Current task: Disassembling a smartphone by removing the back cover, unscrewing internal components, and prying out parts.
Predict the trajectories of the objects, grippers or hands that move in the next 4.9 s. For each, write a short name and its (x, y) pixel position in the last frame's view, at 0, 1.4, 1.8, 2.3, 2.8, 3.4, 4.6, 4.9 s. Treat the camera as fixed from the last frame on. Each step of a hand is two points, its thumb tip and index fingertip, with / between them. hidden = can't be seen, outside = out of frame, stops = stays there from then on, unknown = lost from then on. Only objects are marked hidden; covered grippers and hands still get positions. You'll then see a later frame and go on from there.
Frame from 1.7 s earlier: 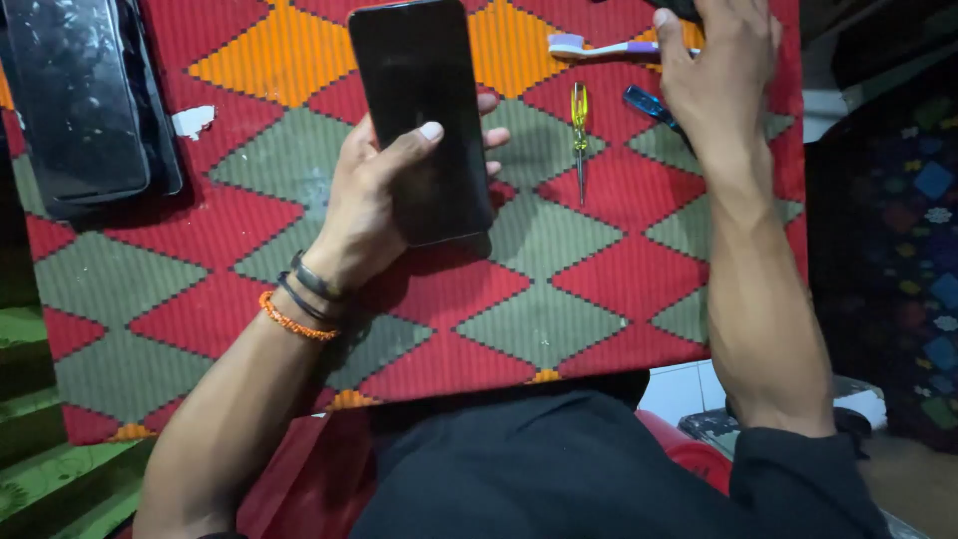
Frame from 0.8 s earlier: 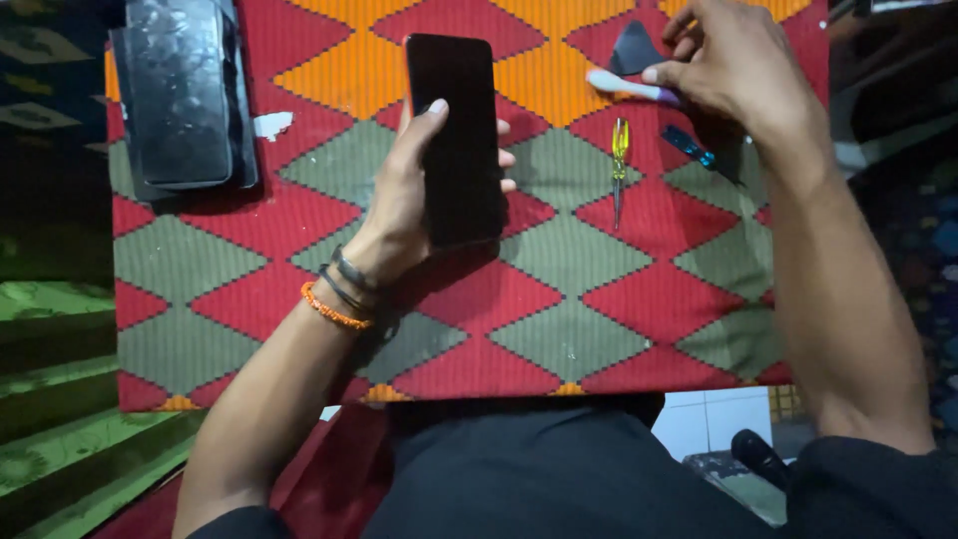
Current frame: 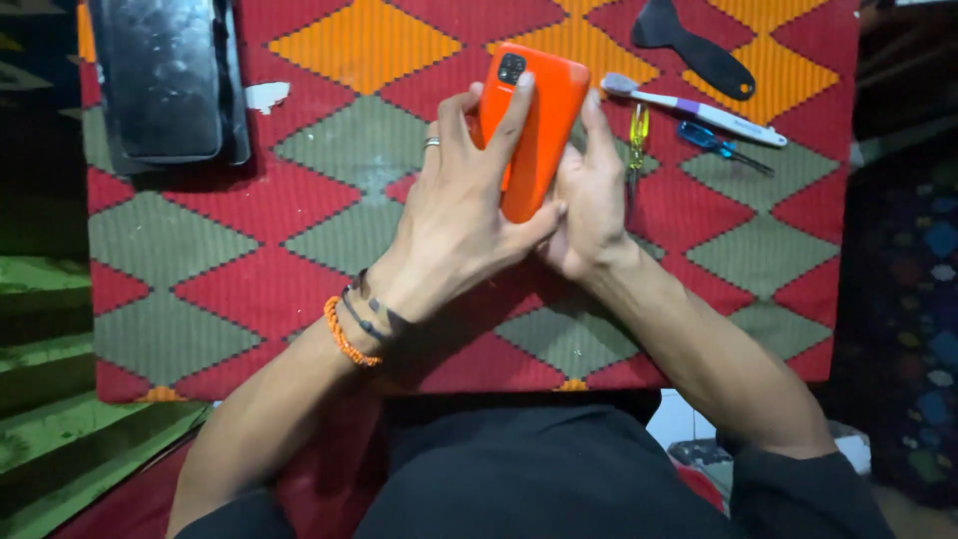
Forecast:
smartphone body with battery: (531, 135) (516, 177) (516, 177) (516, 177) (516, 177) (520, 148) (498, 166) (490, 149)
phone screen panel: hidden (618, 120) (537, 129) (347, 64) (336, 60) stops
orange phone back cover: (531, 132) hidden hidden hidden hidden (476, 105) (525, 95) (508, 108)
black plastic pry scraper: (692, 49) (692, 49) (692, 49) (692, 49) (692, 49) (692, 49) (712, 34) (660, 83)
left hand: (560, 210)/(525, 75) (493, 134)/(493, 90) (498, 135)/(494, 99) (301, 28)/(296, 36) (425, 85)/(403, 100) (531, 117)/(525, 82) (555, 173)/(500, 77) (536, 181)/(472, 71)
right hand: (589, 94)/(483, 90) (655, 73)/(603, 81) (551, 118)/(543, 94) (537, 140)/(521, 122) (565, 132)/(561, 124) (566, 106)/(568, 68) (736, 66)/outside (650, 104)/(627, 89)

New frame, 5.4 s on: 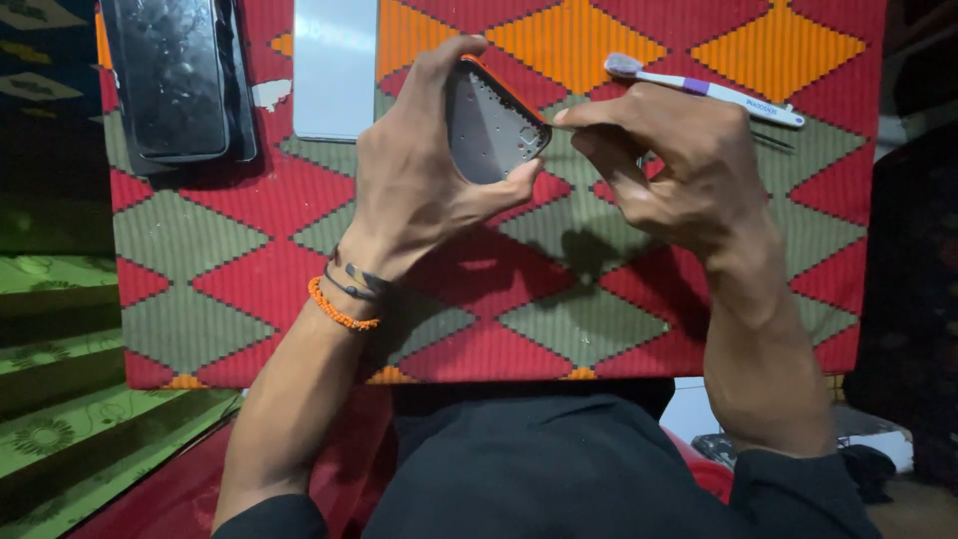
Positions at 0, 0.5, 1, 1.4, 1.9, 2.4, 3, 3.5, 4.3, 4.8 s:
smartphone body with battery: (488, 138) (498, 146) (496, 146) (547, 200) (520, 147) (506, 141) (505, 145) (503, 159) (516, 174) (519, 176)
orange phone back cover: (506, 94) (501, 93) (489, 89) (393, 234) (541, 108) (511, 86) (501, 85) (509, 89) (526, 117) (361, 201)
black plastic pry scraper: (621, 138) (591, 152) (562, 144) (567, 113) (626, 120) (606, 135) (587, 140) (570, 138) (564, 139) (562, 127)
left hand: (540, 166)/(467, 45) (535, 158)/(477, 73) (525, 155)/(476, 75) (572, 209)/(536, 134) (566, 185)/(498, 45) (553, 169)/(477, 60) (555, 166)/(482, 64) (525, 175)/(497, 72) (536, 202)/(511, 94) (557, 198)/(520, 90)
right hand: (586, 134)/(565, 121) (568, 148)/(559, 131) (559, 132)/(550, 109) (548, 124)/(581, 109) (597, 126)/(602, 117) (587, 137)/(604, 142) (576, 149)/(590, 131) (552, 149)/(569, 129) (553, 154)/(576, 136) (550, 144)/(580, 122)

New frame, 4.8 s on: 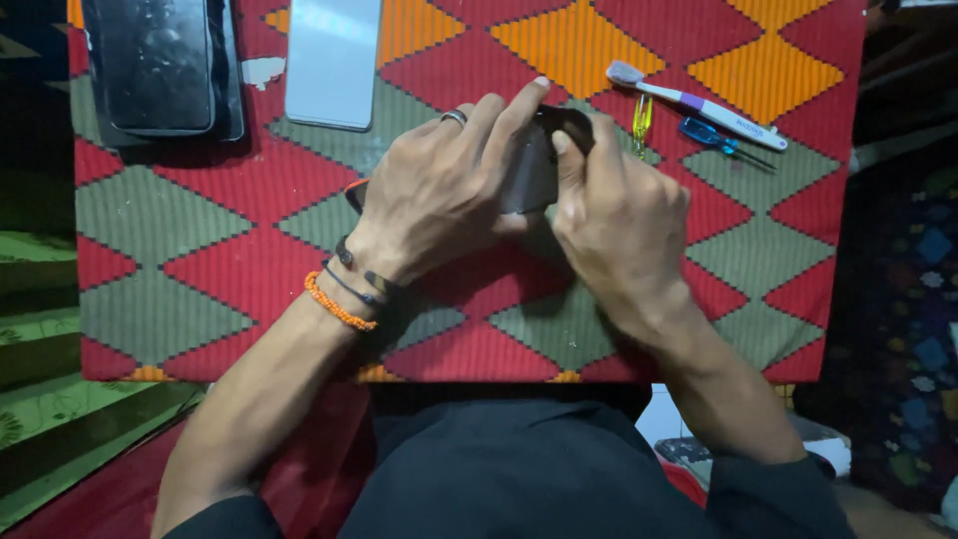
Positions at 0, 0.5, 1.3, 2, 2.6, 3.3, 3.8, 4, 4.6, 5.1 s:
smartphone body with battery: (524, 174) (504, 156) (486, 159) (484, 184) (507, 192) (520, 184) (509, 193) (509, 192) (499, 202) (497, 213)
orange phone back cover: (359, 189) (517, 111) (491, 139) (493, 179) (556, 161) (540, 222) (511, 220) (511, 221) (505, 228) (504, 243)
black plastic pry scraper: (570, 127) (603, 124) (622, 162) (613, 158) (626, 162) (636, 213) (616, 219) (618, 210) (616, 217) (613, 223)
left hand: (558, 199)/(533, 86) (525, 223)/(513, 92) (446, 154)/(439, 121) (461, 151)/(458, 135) (506, 245)/(549, 142) (528, 248)/(532, 132) (487, 233)/(535, 141) (484, 237)/(535, 146) (474, 239)/(535, 158) (469, 246)/(542, 177)
right hand: (559, 144)/(588, 124) (565, 138)/(590, 152) (582, 186)/(578, 174) (564, 181)/(547, 183) (577, 166)/(566, 163) (622, 211)/(612, 200) (608, 214)/(597, 204) (608, 207)/(598, 201) (628, 199)/(592, 206) (605, 234)/(586, 204)

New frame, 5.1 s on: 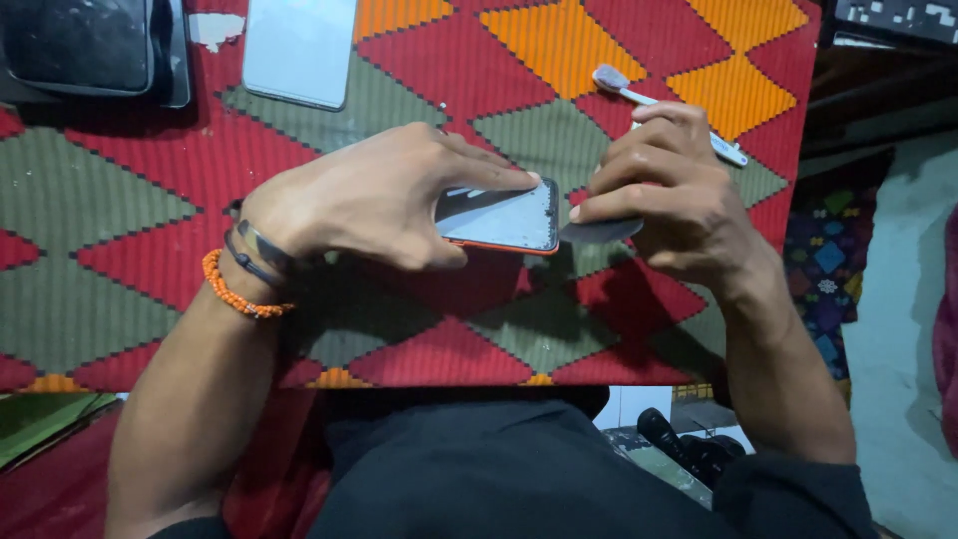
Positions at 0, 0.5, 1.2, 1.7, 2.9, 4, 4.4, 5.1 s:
smartphone body with battery: (488, 216) (483, 227) (484, 224) (495, 214) (500, 155) (493, 100) (498, 108) (555, 126)
orange phone back cover: (494, 247) (490, 258) (488, 257) (499, 248) (500, 150) (479, 85) (476, 87) (541, 118)
black plastic pry scraper: (605, 232) (582, 255) (565, 268) (541, 271) (625, 206) (560, 206) (559, 192) (597, 149)
left hand: (458, 249)/(536, 180) (463, 259)/(528, 191) (462, 252)/(527, 189) (481, 261)/(532, 176) (494, 147)/(469, 98) (502, 30)/(490, 37) (497, 37)/(478, 33) (543, 39)/(561, 51)
right hand: (596, 243)/(578, 211) (571, 234)/(565, 231) (583, 260)/(570, 256) (550, 257)/(550, 241) (588, 218)/(603, 229) (538, 206)/(549, 229) (528, 186)/(552, 266) (575, 147)/(588, 180)

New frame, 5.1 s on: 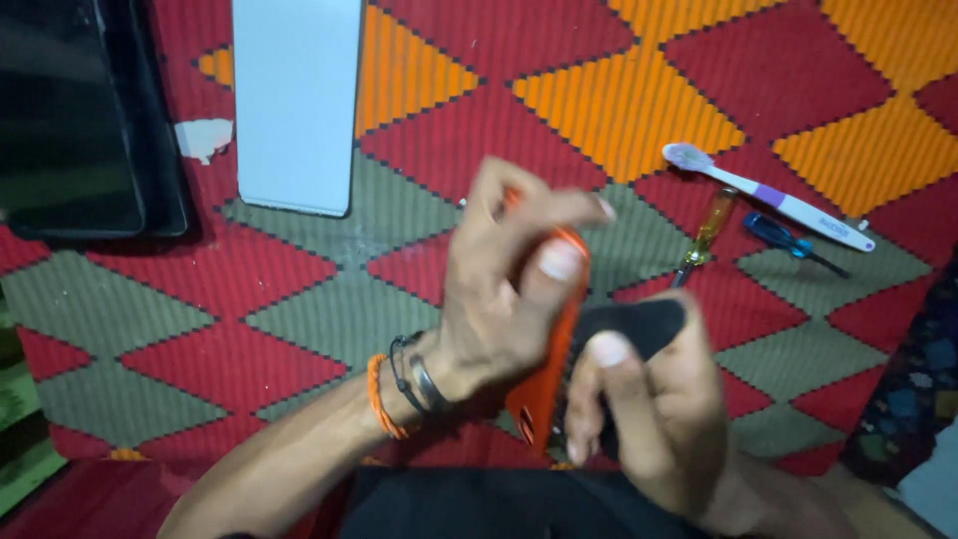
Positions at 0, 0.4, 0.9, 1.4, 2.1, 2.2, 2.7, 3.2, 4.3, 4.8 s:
smartphone body with battery: (566, 352) (674, 353) (733, 379) (753, 379) (793, 397) (766, 390) (801, 388) (768, 368) (727, 436) (715, 529)
orange phone back cover: (549, 337) (589, 318) (596, 328) (615, 336) (609, 334) (600, 331) (622, 335) (589, 316) (418, 174) (388, 328)
black plastic pry scraper: (632, 332) (675, 315) (673, 298) (696, 308) (684, 311) (682, 310) (691, 312) (685, 290) (757, 278) (790, 289)
left hand: (558, 247)/(596, 211) (633, 335)/(610, 190) (657, 329)/(635, 228) (667, 339)/(655, 251) (657, 318)/(681, 203) (640, 316)/(681, 209) (650, 335)/(687, 211) (618, 301)/(658, 174) (321, 177)/(233, 71) (379, 415)/(326, 392)
right hand: (601, 338)/(616, 362) (650, 309)/(656, 321) (661, 283)/(641, 292) (683, 289)/(657, 304) (677, 286)/(652, 309) (674, 286)/(648, 304) (696, 279)/(652, 277) (658, 273)/(651, 262) (705, 259)/(722, 218) (738, 271)/(763, 222)

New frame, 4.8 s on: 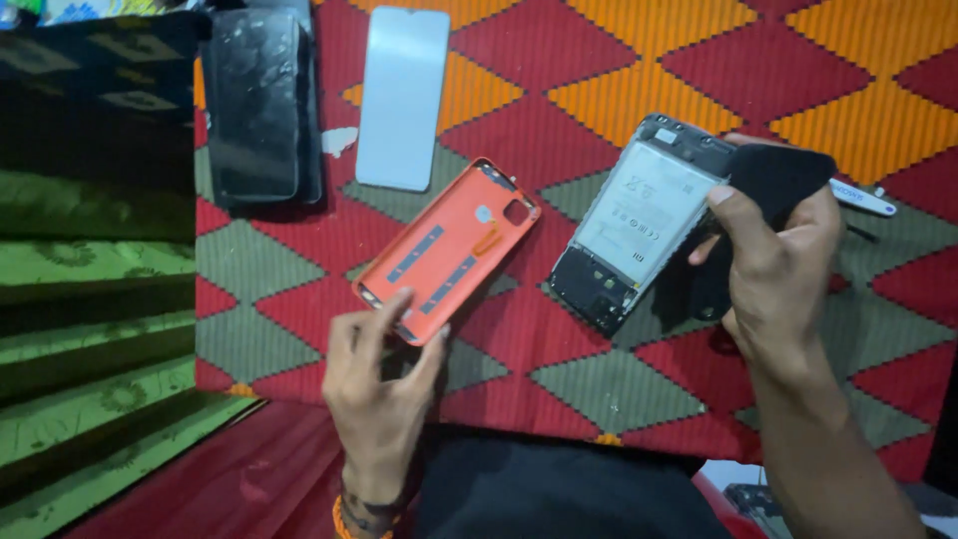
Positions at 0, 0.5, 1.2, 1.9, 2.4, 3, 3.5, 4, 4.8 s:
smartphone body with battery: (641, 225) (637, 225) (625, 226) (616, 235) (595, 257) (593, 234) stops
orange phone back cover: (448, 252) (462, 260) (474, 199) stops
black plastic pry scraper: (763, 198) (760, 181) (741, 186) (905, 166) (914, 170) (927, 159) hidden hidden (844, 85)
left hand: (437, 326)/(401, 290) (473, 329)/(422, 284) (582, 290)/(553, 224) (608, 191)/(653, 206) (650, 203)/(663, 231) (658, 232)/(678, 227) outside outside (560, 277)/(594, 252)
right hand: (716, 185)/(734, 151) (710, 193)/(728, 167) (707, 205)/(714, 167) (906, 155)/(896, 126) (915, 146)/(906, 116) outside (951, 74)/(920, 79) (829, 117)/(875, 75) (698, 206)/(730, 181)

